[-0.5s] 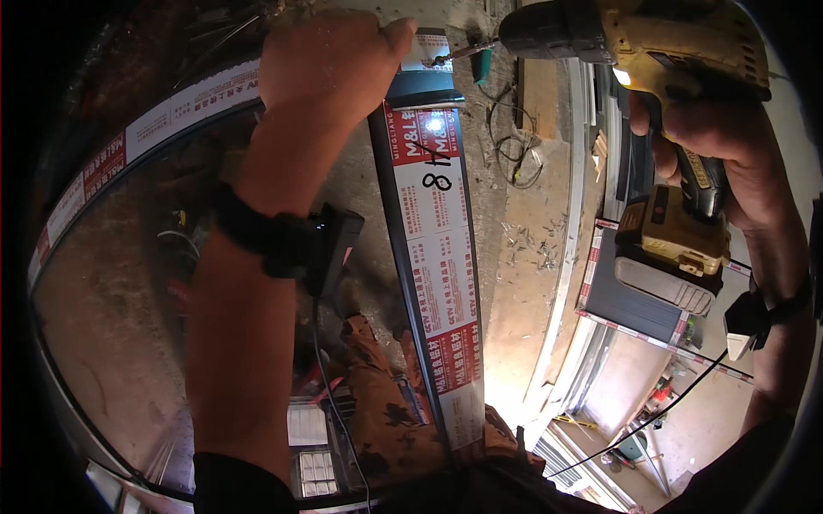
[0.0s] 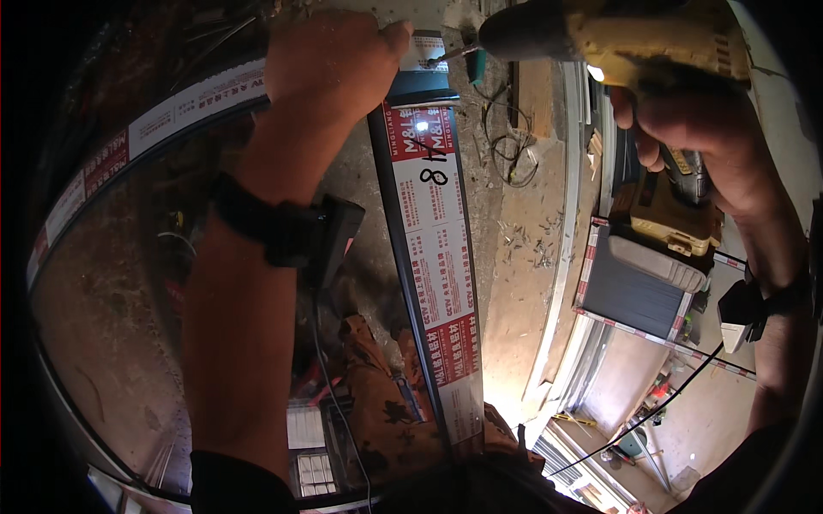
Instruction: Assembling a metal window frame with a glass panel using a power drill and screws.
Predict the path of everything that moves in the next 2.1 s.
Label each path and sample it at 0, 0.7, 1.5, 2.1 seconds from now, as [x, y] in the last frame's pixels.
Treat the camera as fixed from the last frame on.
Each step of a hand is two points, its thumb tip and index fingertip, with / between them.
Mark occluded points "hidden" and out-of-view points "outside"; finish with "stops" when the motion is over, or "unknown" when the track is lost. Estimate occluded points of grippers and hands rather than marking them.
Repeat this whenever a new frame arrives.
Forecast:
yellow and black cordless drill: [658, 82] [670, 72] [633, 238] [686, 311]
left hand: [394, 37]/[376, 45] [394, 36]/[377, 40] [419, 176]/[382, 117] [460, 407]/[426, 395]
right hand: [655, 107]/[615, 83] [646, 99]/[594, 50] [620, 265]/[619, 217] [676, 325]/[681, 290]

